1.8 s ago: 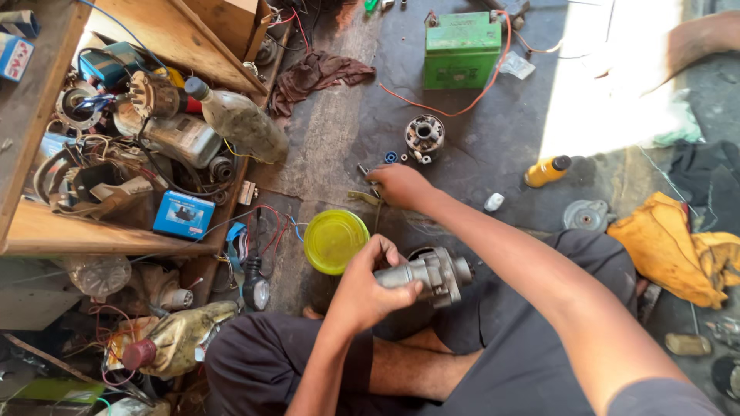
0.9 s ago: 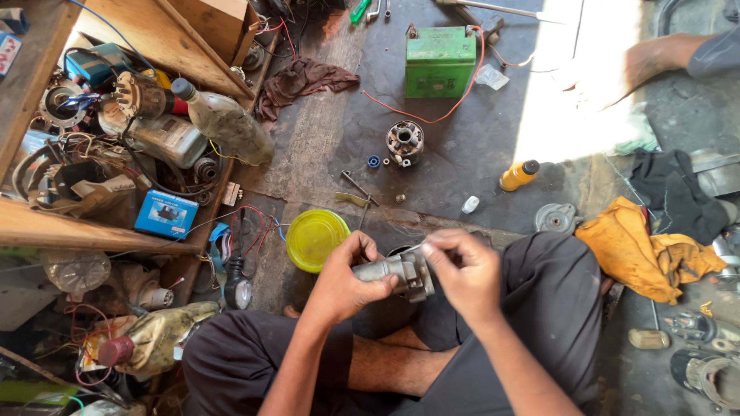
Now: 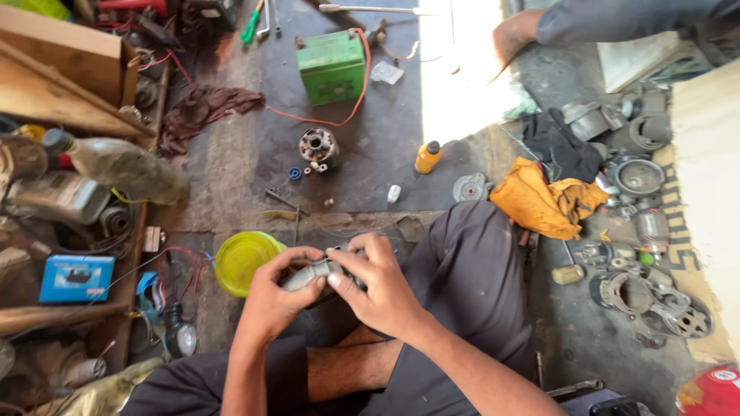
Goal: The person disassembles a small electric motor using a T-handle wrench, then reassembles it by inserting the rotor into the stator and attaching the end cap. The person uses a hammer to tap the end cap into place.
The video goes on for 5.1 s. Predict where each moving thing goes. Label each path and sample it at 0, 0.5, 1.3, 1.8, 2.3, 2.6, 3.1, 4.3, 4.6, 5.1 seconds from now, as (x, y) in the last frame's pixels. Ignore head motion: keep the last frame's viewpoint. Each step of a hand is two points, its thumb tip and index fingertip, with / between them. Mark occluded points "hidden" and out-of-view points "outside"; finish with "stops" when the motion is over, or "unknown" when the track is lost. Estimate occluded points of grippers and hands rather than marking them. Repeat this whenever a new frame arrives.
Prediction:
grey metal starter motor: (317, 276) (331, 273) (326, 270) (320, 279) (312, 287) (314, 287) (319, 285) (327, 288) (334, 282) (332, 280)
T-handle socket wrench: hidden hidden hidden hidden hidden hidden (478, 68) (641, 164) (636, 232) (584, 280)
mint green rag: (516, 103) (516, 103) (516, 103) (516, 103) (506, 105) (506, 98) (505, 109) (574, 202) (514, 195) (482, 189)
left hand: (323, 283)/(318, 258) (319, 284)/(315, 260) (313, 280)/(312, 256) (303, 293)/(299, 269) (293, 300)/(292, 273) (296, 300)/(295, 274) (303, 293)/(299, 272) (323, 291)/(318, 268) (328, 288)/(323, 266) (327, 286)/(323, 262)
right hand: (338, 278)/(333, 253) (479, 280)/(533, 239) (469, 198)/(479, 189) (456, 99)/(457, 87) (466, 108)/(472, 108) (459, 101)/(462, 101) (455, 109)/(459, 105) (726, 171)/(705, 169) (696, 263)/(687, 256) (598, 291)/(622, 252)

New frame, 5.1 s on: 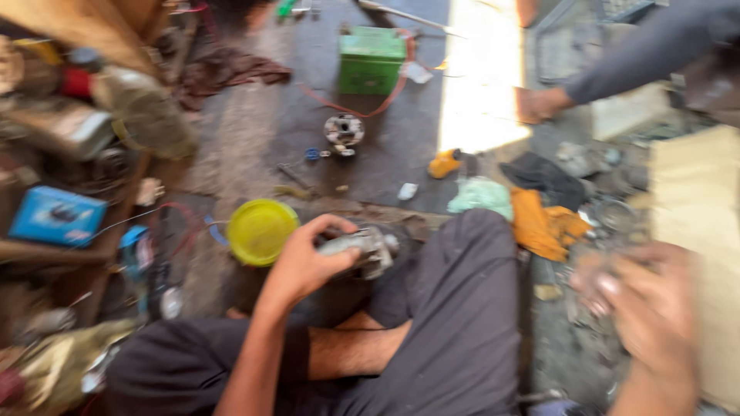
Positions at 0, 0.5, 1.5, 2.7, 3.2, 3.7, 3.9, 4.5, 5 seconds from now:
T-handle socket wrench: (601, 272) (507, 207) (435, 205) (423, 202) (425, 203) (424, 205) (419, 203) (420, 202) (446, 221)
left hand: (354, 255)/(350, 233) (355, 258)/(342, 233) (354, 254)/(339, 220) (348, 253)/(335, 220) (349, 255)/(334, 222) (347, 255)/(332, 222) (348, 255)/(334, 225) stops
right hand: (612, 282)/(639, 249) (588, 205)/(579, 214) (495, 186)/(487, 175) (467, 189)/(456, 177) (464, 187)/(454, 177) (458, 188)/(458, 185) (464, 193)/(454, 178) (456, 193)/(450, 180) (480, 212)/(475, 202)

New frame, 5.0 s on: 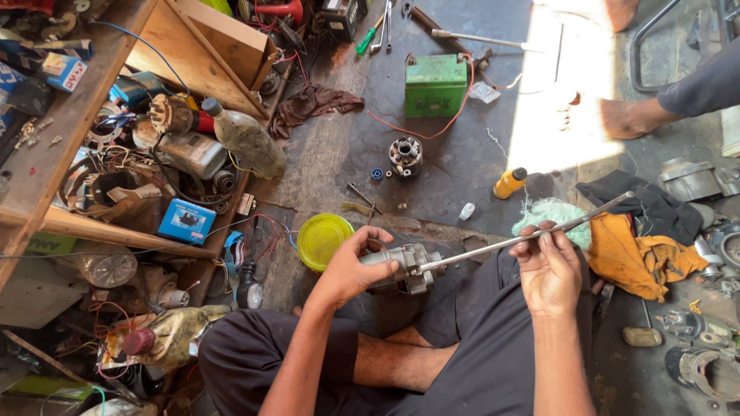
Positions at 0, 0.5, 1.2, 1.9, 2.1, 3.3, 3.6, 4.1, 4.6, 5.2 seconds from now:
T-handle socket wrench: (506, 244) (499, 252) (481, 247) (468, 229) (478, 230) stops
left hand: (395, 267)/(389, 242) (394, 267)/(389, 243) (394, 267)/(386, 251) (390, 273)/(379, 259) (389, 272)/(380, 258) (383, 244)/(376, 254) (382, 242)/(376, 254) (383, 243)/(375, 251) (383, 242)/(376, 248) (428, 279)/(413, 241)
right hand: (547, 236)/(541, 225) (537, 249)/(534, 235) (530, 227)/(519, 217) (507, 205)/(502, 188) (513, 212)/(509, 202) (509, 214)/(504, 203) (508, 216)/(503, 214) (510, 220)/(501, 211) (510, 217)/(500, 203) (504, 219)/(513, 192)

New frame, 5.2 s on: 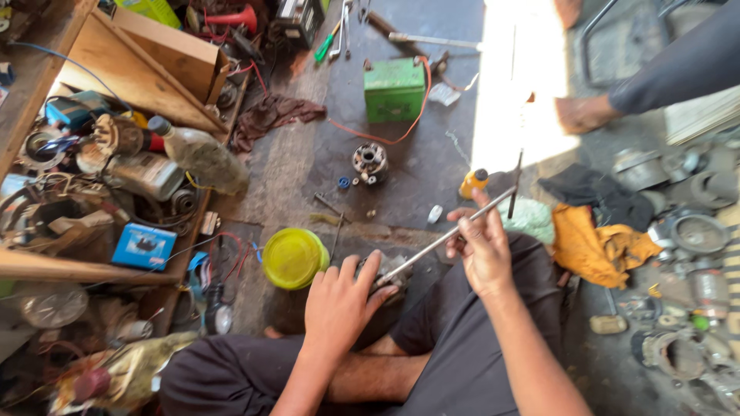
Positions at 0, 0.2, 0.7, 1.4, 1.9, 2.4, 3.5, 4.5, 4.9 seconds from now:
grey metal starter motor: (376, 281) (383, 280) (390, 277) (391, 277) (393, 284) (387, 289) (360, 290) (363, 286) (366, 286)
T-handle socket wrench: (446, 237) (456, 237) (459, 233) (457, 238) (467, 238) (462, 242) (479, 266) (484, 248) (491, 248)
left hand: (394, 289)/(376, 252) (393, 285)/(381, 257) (397, 284)/(385, 256) (398, 285)/(387, 252) (399, 287)/(389, 252) (398, 312)/(379, 250) (382, 297)/(388, 260) (385, 304)/(390, 266) (387, 303)/(390, 264)
right hand: (467, 223)/(474, 194) (474, 221)/(493, 194) (481, 216)/(539, 191) (519, 206)/(545, 186) (562, 196)/(541, 204) (545, 194)/(537, 194) (552, 270)/(548, 236) (545, 213)/(543, 228) (576, 214)/(563, 233)

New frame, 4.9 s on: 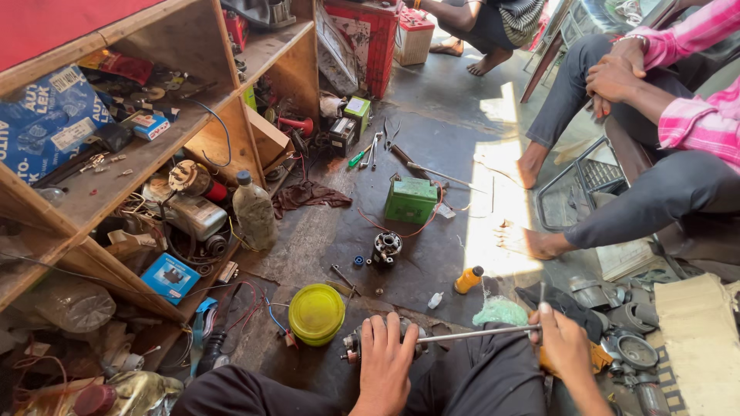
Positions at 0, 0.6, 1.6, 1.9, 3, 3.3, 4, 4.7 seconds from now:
T-handle socket wrench: (479, 333) (481, 345) (484, 338) (478, 340) (474, 339) (473, 349) (474, 352) (477, 340)
right hand: (544, 309)/(534, 326) (553, 364)/(536, 329) (535, 315)/(536, 328) (522, 314)/(526, 327) (548, 354)/(545, 326) (517, 367)/(519, 344) (525, 359)/(516, 348) (537, 357)/(539, 345)

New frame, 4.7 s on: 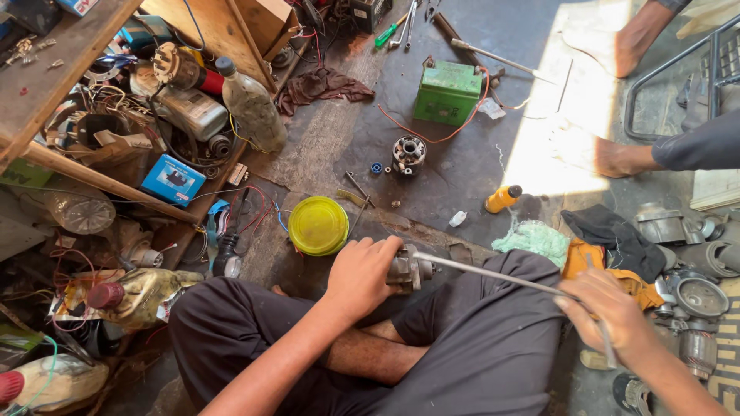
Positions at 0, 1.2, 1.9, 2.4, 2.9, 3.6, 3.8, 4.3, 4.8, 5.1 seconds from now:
grey metal starter motor: (395, 267) (400, 278) (401, 277) (403, 278) (402, 272) (385, 273) (383, 273) (381, 283) (384, 279) (387, 278)
T-handle socket wrench: (493, 275) (479, 261) (483, 257) (485, 253) (486, 259) (493, 266) (492, 262) (489, 278) (492, 273) (494, 262)
left hand: (398, 284)/(398, 248) (397, 306)/(407, 255) (392, 306)/(403, 251) (394, 306)/(406, 249) (399, 263)/(402, 249) (408, 269)/(413, 253) (406, 271)/(412, 250) (404, 273)/(409, 257) (409, 276)/(415, 257) (412, 276)/(417, 255)
right hand: (561, 303)/(567, 291) (563, 234)/(553, 243) (561, 275)/(551, 279) (564, 253)/(577, 230) (571, 238)/(578, 250) (571, 248)/(553, 257) (570, 263)/(570, 238) (558, 281)/(549, 286) (574, 250)/(560, 269) (573, 277)/(567, 247)

